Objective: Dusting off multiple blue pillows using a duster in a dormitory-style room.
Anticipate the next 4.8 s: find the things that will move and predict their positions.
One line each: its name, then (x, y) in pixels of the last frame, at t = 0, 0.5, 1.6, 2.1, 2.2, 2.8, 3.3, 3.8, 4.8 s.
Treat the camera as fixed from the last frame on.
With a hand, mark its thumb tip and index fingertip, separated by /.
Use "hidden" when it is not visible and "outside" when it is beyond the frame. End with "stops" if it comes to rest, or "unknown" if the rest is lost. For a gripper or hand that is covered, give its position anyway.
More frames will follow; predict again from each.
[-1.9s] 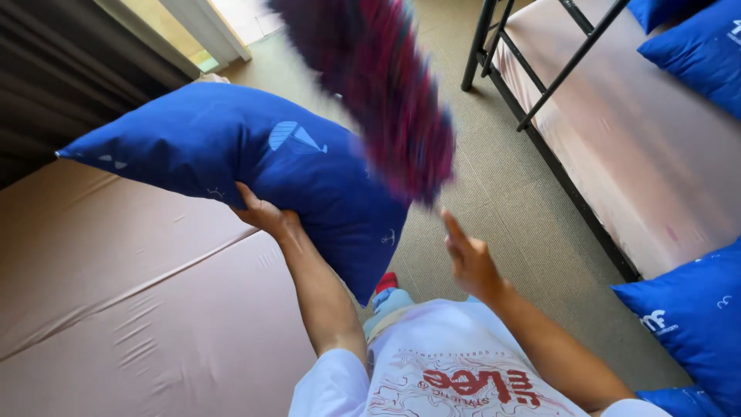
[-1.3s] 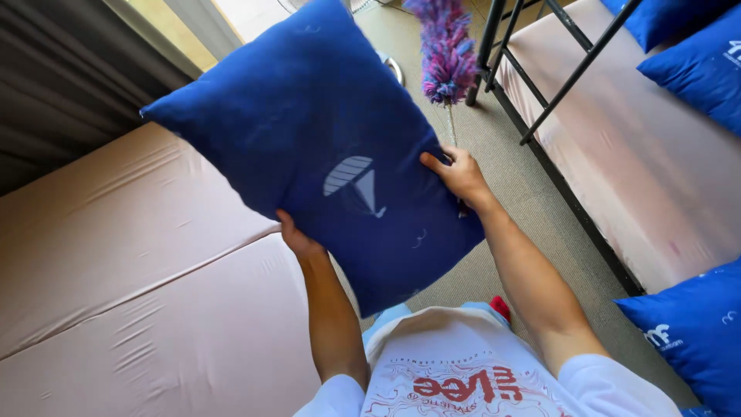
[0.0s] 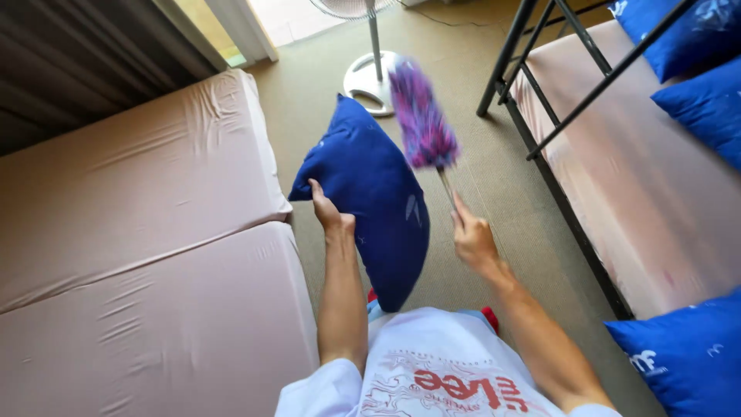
blue pillow with sailboat print: (370, 195) (375, 209) (375, 192) (377, 190) (371, 198) (361, 199) (364, 205) (378, 202) (404, 220)
purple and pink fluffy duster: (425, 125) (447, 128) (502, 101) (529, 109) (382, 169) (441, 197) (448, 219) (402, 162) (489, 127)
left hand: (310, 176)/(329, 161) (306, 181)/(325, 162) (319, 175)/(335, 157) (321, 173)/(337, 156) (319, 171)/(335, 153) (305, 175)/(321, 156) (309, 181)/(326, 158) (325, 171)/(350, 156) (356, 199)/(376, 191)
right hand: (453, 219)/(456, 192) (466, 222)/(473, 196) (467, 233)/(476, 204) (477, 238)/(485, 212) (459, 264)/(454, 244) (466, 256)/(463, 234) (468, 259)/(467, 243) (452, 250)/(448, 224) (488, 195)/(496, 177)

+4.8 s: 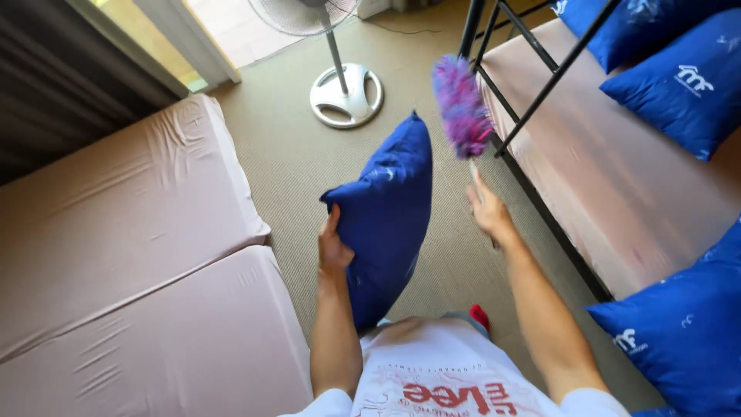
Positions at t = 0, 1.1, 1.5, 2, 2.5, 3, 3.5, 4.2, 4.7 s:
blue pillow with sailboat print: (386, 218) (367, 194) (335, 202) (331, 205) (318, 186) (292, 160) (278, 137) (288, 151) (311, 170)
purple and pink fluffy duster: (463, 116) (320, 49) (404, 126) (382, 138) (420, 135) (408, 132) (453, 115) (387, 173) (446, 183)
left hand: (335, 201)/(355, 191) (316, 178)/(320, 187) (287, 191)/(300, 180) (292, 192)/(302, 185) (265, 186)/(272, 175) (240, 175)/(249, 152) (223, 154)/(228, 131) (233, 160)/(238, 138) (239, 179)/(253, 151)
right hand: (467, 184)/(474, 166) (370, 138)/(372, 96) (431, 247)/(427, 217) (422, 260)/(417, 242) (432, 264)/(435, 238) (441, 270)/(435, 244) (432, 243)/(438, 215) (409, 235)/(405, 212) (451, 219)/(451, 203)

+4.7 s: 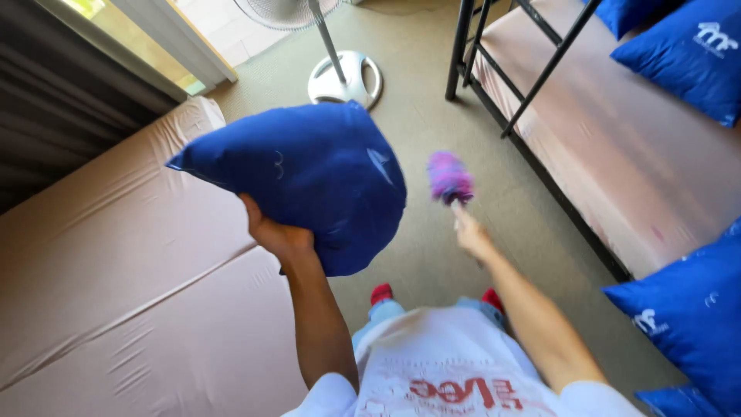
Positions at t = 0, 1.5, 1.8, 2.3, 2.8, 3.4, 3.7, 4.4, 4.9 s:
blue pillow with sailboat print: (310, 180) (361, 175) (312, 184) (275, 207) (257, 201) (344, 157) (372, 154) (386, 167) (334, 152)
purple and pink fluffy duster: (450, 183) hidden (411, 80) (410, 133) (463, 180) (440, 62) (384, 8) (220, 153) (213, 189)
left hand: (240, 193)/(253, 165) (296, 182)/(295, 176) (269, 209)/(272, 208) (231, 219)/(238, 217) (211, 234)/(220, 231) (272, 240)/(282, 216) (327, 223)/(322, 233) (302, 149)/(322, 129) (245, 162)/(269, 136)
right hand: (458, 219)/(457, 203) (351, 123)/(342, 90) (425, 133)/(421, 86) (441, 211)/(443, 191) (484, 243)/(485, 223) (431, 157)/(431, 152) (416, 149)/(421, 144) (426, 223)/(410, 202) (411, 222)/(396, 204)

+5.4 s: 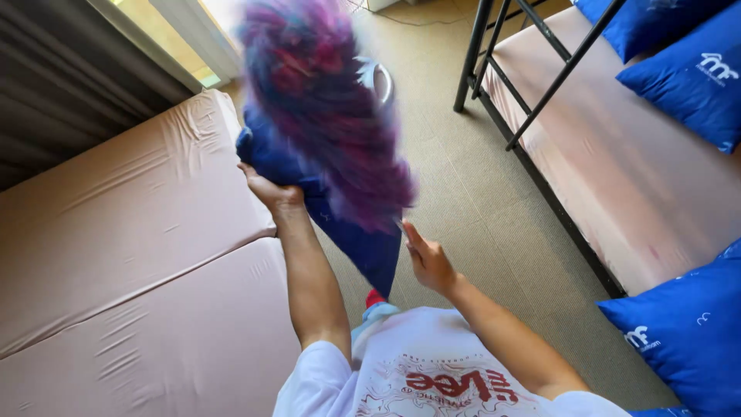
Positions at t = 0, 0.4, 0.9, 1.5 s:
blue pillow with sailboat print: (324, 191) (298, 145) (291, 141) (332, 167)
purple and pink fluffy duster: (336, 127) (412, 88) (454, 159) (482, 59)
left hand: (236, 164)/(251, 134) (219, 167)/(231, 137) (215, 195)/(225, 163) (224, 248)/(194, 268)
right hand: (416, 250)/(414, 224) (434, 222)/(439, 195) (436, 214)/(441, 211) (443, 149)/(442, 153)

